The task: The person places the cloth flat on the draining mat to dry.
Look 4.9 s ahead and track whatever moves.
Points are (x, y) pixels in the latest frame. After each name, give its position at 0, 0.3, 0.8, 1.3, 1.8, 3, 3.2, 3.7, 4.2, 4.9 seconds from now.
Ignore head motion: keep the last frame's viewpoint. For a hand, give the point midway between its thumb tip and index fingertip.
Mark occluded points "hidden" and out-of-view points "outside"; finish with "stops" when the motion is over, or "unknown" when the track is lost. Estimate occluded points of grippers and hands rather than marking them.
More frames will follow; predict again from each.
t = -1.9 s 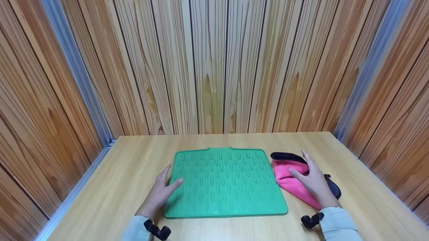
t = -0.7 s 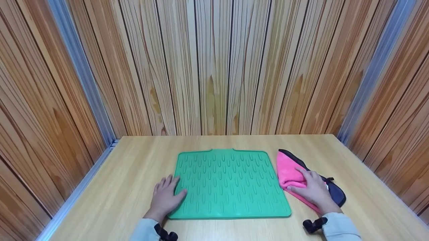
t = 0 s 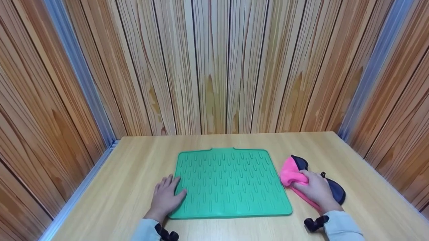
pink cloth with black trim: (303, 180) (303, 180) (304, 179) (302, 176) (299, 176) (275, 170) (269, 168) (256, 168) (245, 166) (229, 166)
right hand: (297, 178) (297, 178) (297, 173) (299, 169) (298, 163) (275, 156) (270, 155) (257, 153) (247, 151) (231, 150)

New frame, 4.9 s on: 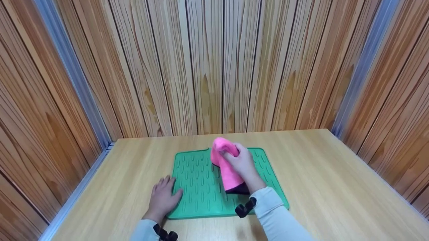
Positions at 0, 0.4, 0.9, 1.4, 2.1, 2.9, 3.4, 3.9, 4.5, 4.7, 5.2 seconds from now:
pink cloth with black trim: (227, 165) (221, 168) (224, 175) (226, 178) (225, 177) (221, 180) stops
right hand: (227, 149) (221, 152) (224, 160) (229, 166) (234, 161) (242, 165) (245, 173) (243, 182) (242, 186) (244, 185) (250, 185)

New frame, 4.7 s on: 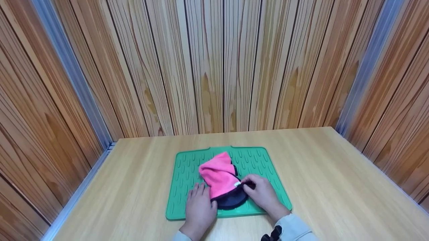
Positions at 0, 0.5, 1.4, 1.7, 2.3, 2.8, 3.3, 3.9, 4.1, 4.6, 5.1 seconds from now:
pink cloth with black trim: (222, 179) (223, 178) (225, 177) (225, 177) (225, 177) (226, 177) (236, 180) (236, 180) (235, 179) (231, 174) (231, 177)
left hand: (216, 194) (208, 190) (211, 191) (213, 190) (218, 187) (213, 187) (217, 190) (230, 200) (225, 194) (201, 185) (205, 181)
right hand: (245, 186) (252, 185) (252, 179) (249, 177) (249, 178) (254, 175) (266, 174) (265, 175) (266, 174) (269, 175) (261, 175)

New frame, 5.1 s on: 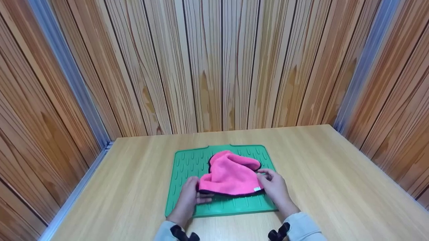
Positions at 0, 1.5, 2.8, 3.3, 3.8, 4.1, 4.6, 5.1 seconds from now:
pink cloth with black trim: (231, 175) (228, 179) stops
left hand: (204, 180) (193, 188) (194, 173) (186, 175) (192, 172) (195, 166) (190, 172) (188, 171)
right hand: (261, 173) (271, 174) (262, 166) (265, 168) (258, 161) (254, 162) (262, 168) (259, 160)

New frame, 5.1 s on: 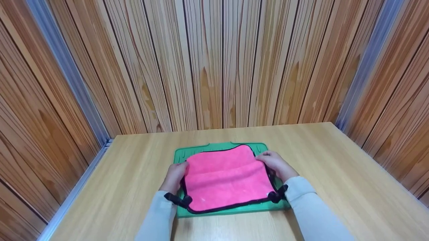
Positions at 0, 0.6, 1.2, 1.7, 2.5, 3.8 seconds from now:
left hand: (189, 169) (190, 162) (198, 162) (193, 156) (194, 180) (188, 194)
right hand: (260, 158) (262, 160) (263, 159) (264, 155) (268, 172) (265, 194)

